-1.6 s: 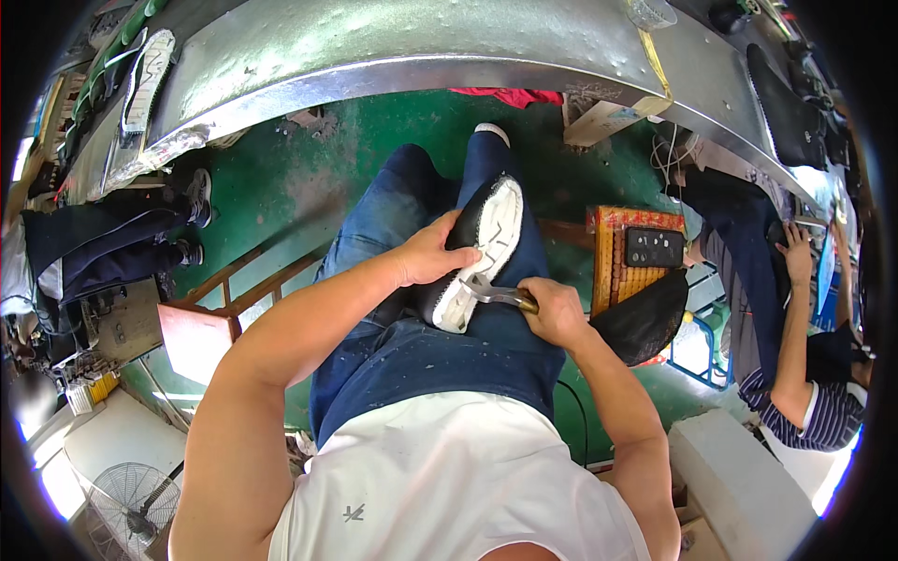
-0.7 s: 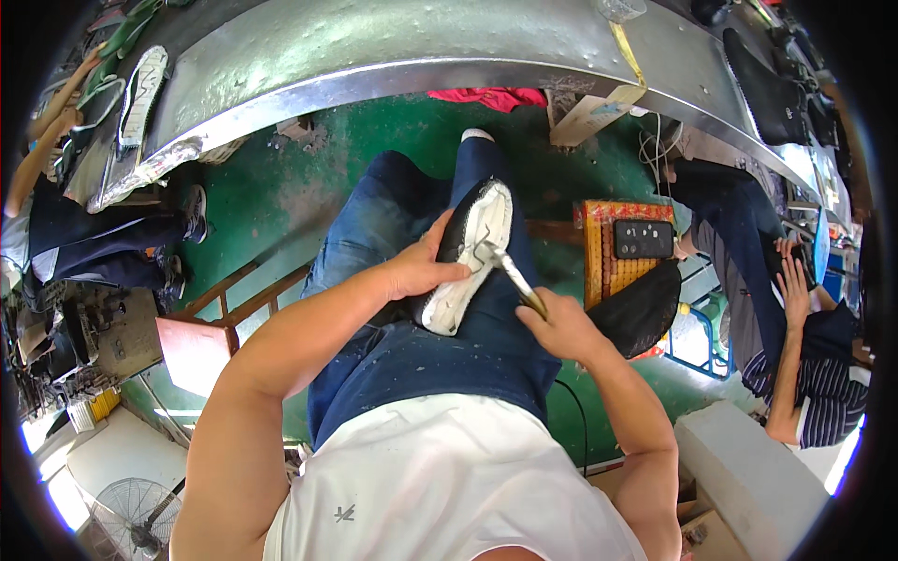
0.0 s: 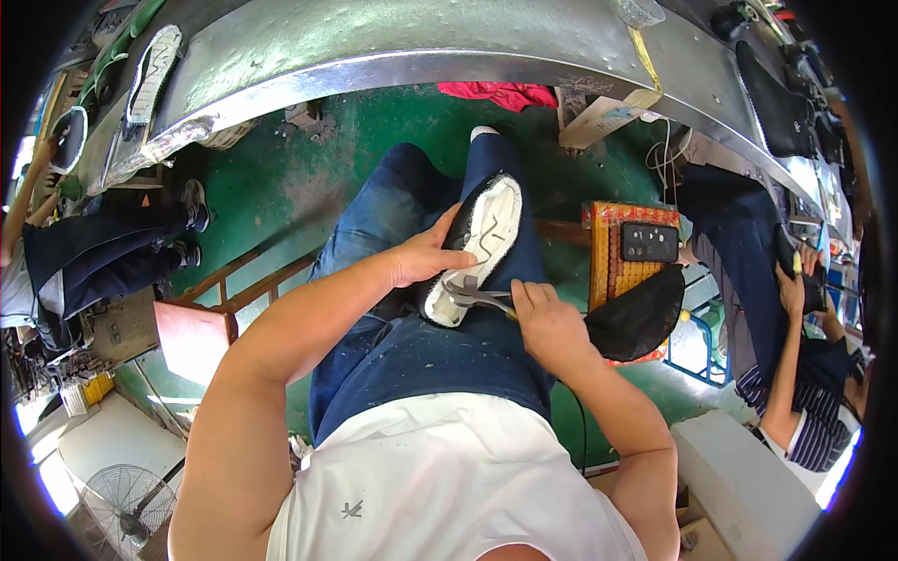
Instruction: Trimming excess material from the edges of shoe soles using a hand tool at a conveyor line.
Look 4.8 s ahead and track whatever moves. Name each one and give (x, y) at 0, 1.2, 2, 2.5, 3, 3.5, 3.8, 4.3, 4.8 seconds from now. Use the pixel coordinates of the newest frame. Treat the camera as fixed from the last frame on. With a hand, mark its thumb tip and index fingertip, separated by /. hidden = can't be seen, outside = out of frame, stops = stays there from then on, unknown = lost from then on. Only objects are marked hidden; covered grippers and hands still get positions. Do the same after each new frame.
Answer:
metal lasting pliers: (485, 297) (490, 303) (509, 259) (559, 234) (534, 223) (552, 227) (528, 278) (510, 297) (517, 292)
black ankle boot with white insole: (474, 250) (479, 249) (479, 241) (485, 251) (482, 258) (480, 250) (444, 167) (421, 134) (394, 79)
left hand: (478, 264)/(464, 206) (460, 308)/(441, 231) (487, 216)/(468, 194) (503, 225)/(483, 199) (504, 236)/(483, 203) (499, 224)/(474, 206) (391, 106)/(462, 112) (372, 114)/(439, 122) (345, 65)/(430, 54)
right hand: (525, 320)/(519, 284) (505, 328)/(511, 313) (499, 285)/(499, 290) (563, 250)/(545, 272) (538, 245)/(541, 265) (565, 229)/(534, 255) (526, 302)/(533, 312) (509, 311)/(525, 277) (423, 218)/(456, 57)

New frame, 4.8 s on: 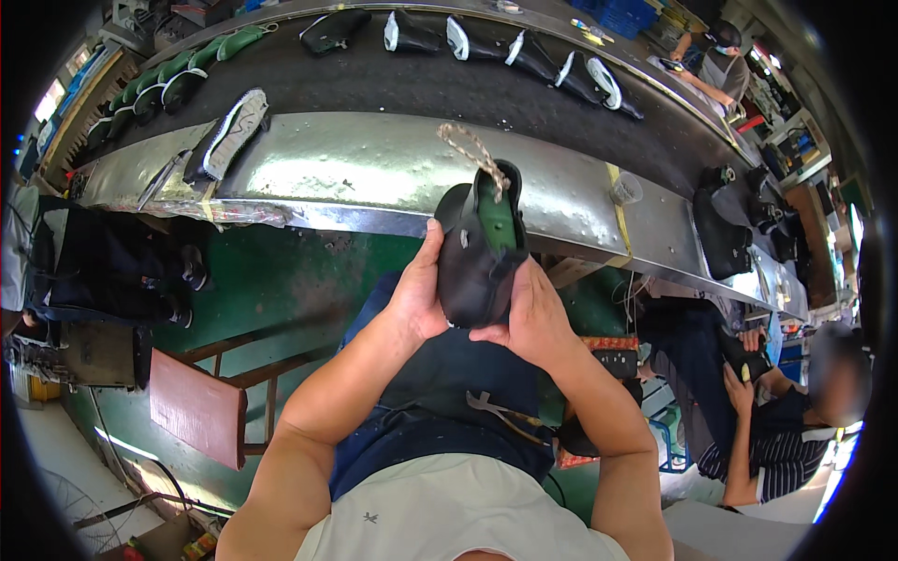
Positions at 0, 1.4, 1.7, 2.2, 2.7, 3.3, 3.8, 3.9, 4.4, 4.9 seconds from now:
metal lasting pliers: (502, 414) (502, 414) (502, 414) (502, 414) (502, 414) (502, 414) (502, 414) (502, 414) (508, 413) (493, 363)
black ankle boot with white insole: (480, 250) (577, 115) (599, 123) stops
black ankle boot with white insole: (415, 35) (415, 35) (415, 35) (425, 37) (434, 52) (419, 142) (428, 263) (452, 323) (460, 355) (379, 348)
left hand: (433, 221)/(490, 228) (438, 196)/(424, 167) (430, 135)/(415, 134) (412, 37)/(393, 46) (398, 44)/(403, 47) (395, 186)/(390, 125) (411, 329)/(380, 243) (437, 378)/(415, 309) (502, 342)/(492, 303) (379, 322)/(363, 284)
right hand: (469, 341)/(517, 243) (558, 122)/(598, 131) (556, 145)/(572, 144) (543, 145)/(547, 151) (542, 144)/(547, 151) (547, 141)/(554, 141) (528, 338)/(543, 305) (508, 412)/(521, 379) (520, 442)/(524, 413) (486, 404)/(483, 391)

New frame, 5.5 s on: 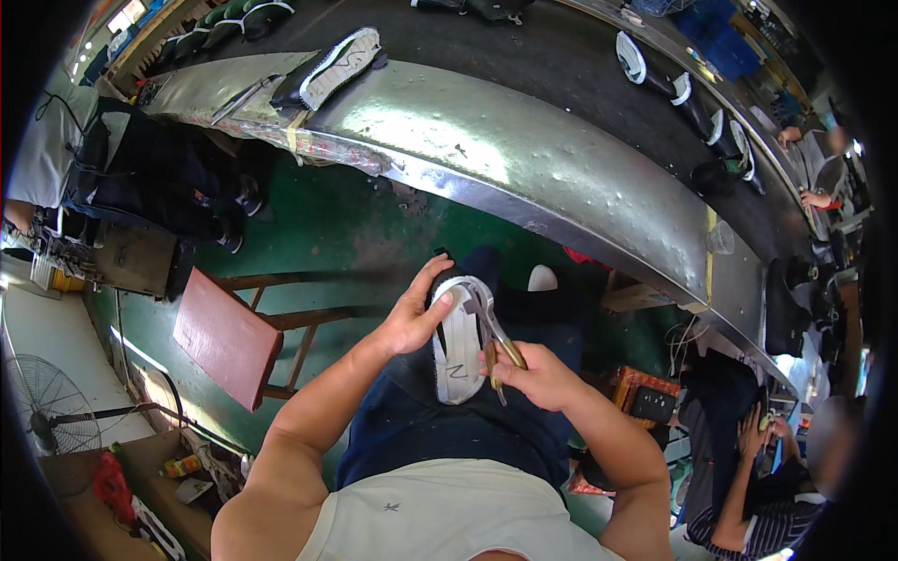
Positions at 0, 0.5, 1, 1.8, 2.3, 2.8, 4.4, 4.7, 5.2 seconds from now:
metal lasting pliers: (492, 331) (501, 332) (504, 347) (504, 305) (539, 357) (565, 350) (547, 364) (556, 372) (560, 343)
black ankle boot with white insole: (459, 334) (462, 329) (469, 345) (460, 336) (511, 369) (535, 372) (548, 377) (555, 380) (556, 370)
left hand: (449, 296)/(450, 263) (456, 303)/(463, 268) (470, 301)/(462, 275) (449, 356)/(427, 314) (455, 399)/(471, 334) (509, 384)/(493, 339) (517, 357)/(512, 332) (525, 379)/(542, 349) (526, 379)/(546, 356)
right hand: (493, 368)/(481, 358) (499, 354)/(503, 339) (510, 384)/(516, 362) (482, 342)/(500, 329) (511, 402)/(526, 379) (542, 383)/(545, 368) (566, 398)/(574, 376) (569, 397)/(575, 393) (571, 367)/(571, 372)

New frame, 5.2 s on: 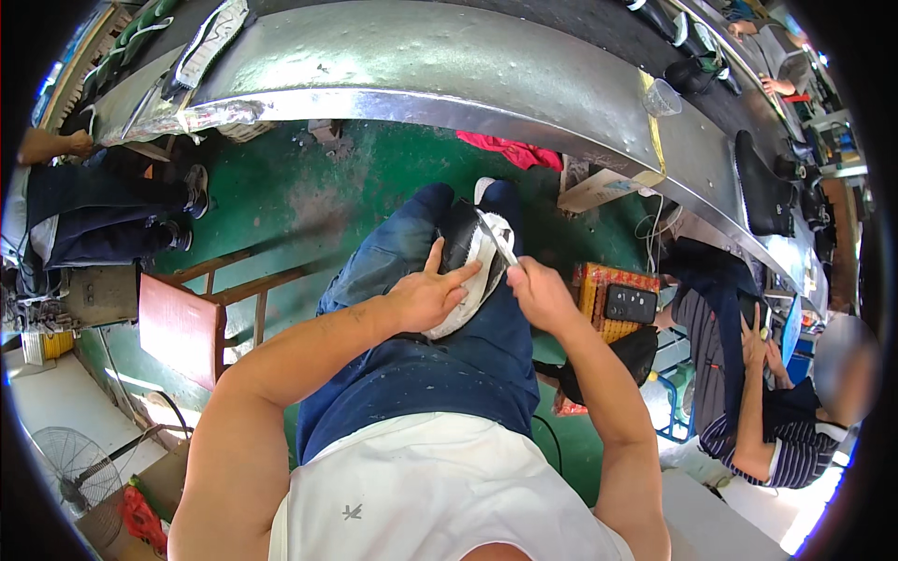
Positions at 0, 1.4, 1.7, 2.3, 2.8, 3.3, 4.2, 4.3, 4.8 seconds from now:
metal lasting pliers: (502, 248) (531, 316) (521, 319) (508, 293) (502, 279) (485, 301) (487, 264) (487, 265) (501, 260)
black ankle boot with white insole: (467, 269) (462, 277) (477, 279) (485, 283) (483, 280) (471, 267) stops
left hand: (460, 292)/(479, 262) (505, 203)/(489, 224) (449, 252)/(466, 261) (453, 273)/(457, 260) (451, 274)/(456, 260) (459, 269)/(448, 244) (459, 264)/(433, 226) (452, 262)/(428, 222) (458, 271)/(442, 225)
right hand: (508, 268)/(514, 276) (518, 351)/(515, 339) (527, 359)/(528, 332) (537, 324)/(548, 312) (530, 311)/(551, 307) (477, 330)/(487, 330) (480, 289)/(485, 302) (479, 281)/(479, 299) (507, 289)/(504, 297)

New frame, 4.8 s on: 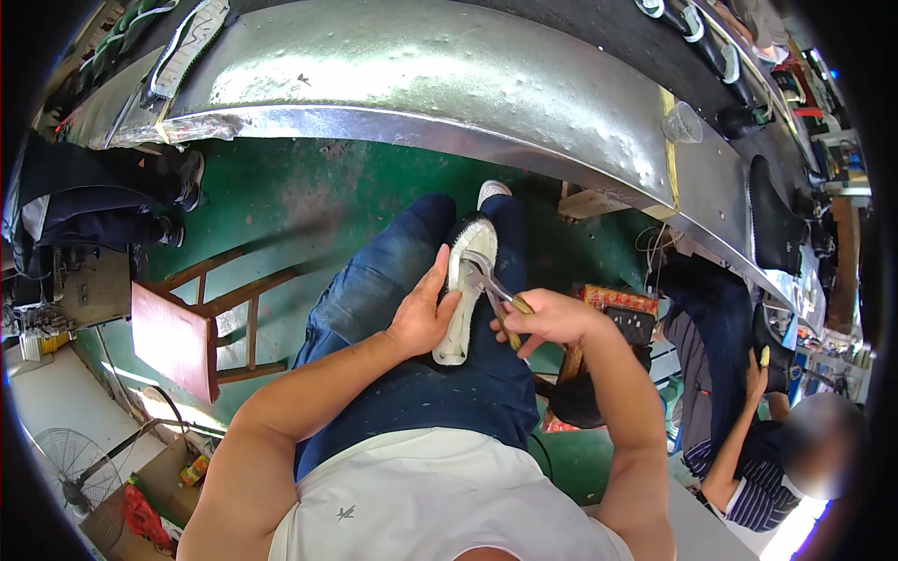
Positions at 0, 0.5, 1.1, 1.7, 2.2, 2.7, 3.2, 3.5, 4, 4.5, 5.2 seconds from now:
metal lasting pliers: (498, 293) (510, 286) (491, 231) (485, 288) (477, 309) (511, 316) (475, 343) (487, 339) stops
black ankle boot with white insole: (464, 290) (454, 279) (460, 287) (467, 290) (463, 287) (460, 285) (496, 178) (486, 150) (510, 172) (507, 144) (519, 127)
left hand: (453, 297)/(439, 247) (444, 273)/(447, 239) (454, 288)/(442, 243) (460, 316)/(432, 261) (456, 331)/(427, 265) (462, 249)/(461, 249) (417, 124)/(494, 145) (420, 118)/(513, 141) (447, 135)/(521, 159) (449, 113)/(522, 133) (474, 129)/(519, 146)
right hand: (502, 321)/(499, 326) (506, 296)/(497, 313) (487, 250)/(507, 274) (493, 313)/(504, 320) (491, 339)/(504, 348) (518, 338)/(505, 350) (476, 379)/(500, 370) (485, 357)/(516, 312) (467, 277)/(525, 177) (523, 238)/(576, 119) (566, 194)/(581, 179)

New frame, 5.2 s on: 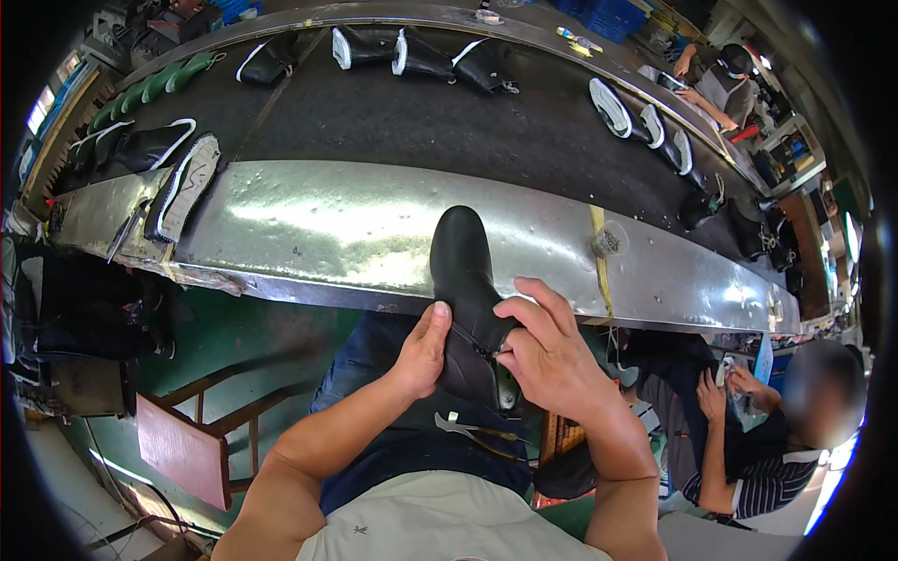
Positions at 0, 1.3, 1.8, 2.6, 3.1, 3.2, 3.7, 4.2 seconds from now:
black ankle boot with white insole: (470, 302) (520, 283) (633, 162) (642, 175) stops
black ankle boot with white insole: (484, 66) (484, 66) (484, 66) (508, 68) (512, 117) (504, 161) (403, 445) (415, 475)
left hand: (437, 302)/(473, 301) (478, 281)/(507, 298) (439, 187)/(415, 170) (436, 194)/(414, 174) (449, 196)/(402, 139) (455, 222)/(403, 135) (407, 452)/(396, 399) (417, 428)/(412, 416)
right hand: (505, 354)/(514, 344) (507, 355)/(539, 289) (631, 165)/(637, 171) (510, 92)/(526, 98) (567, 103)/(567, 115) (591, 131)/(589, 142) (498, 380)/(490, 357) (461, 416)/(459, 404)

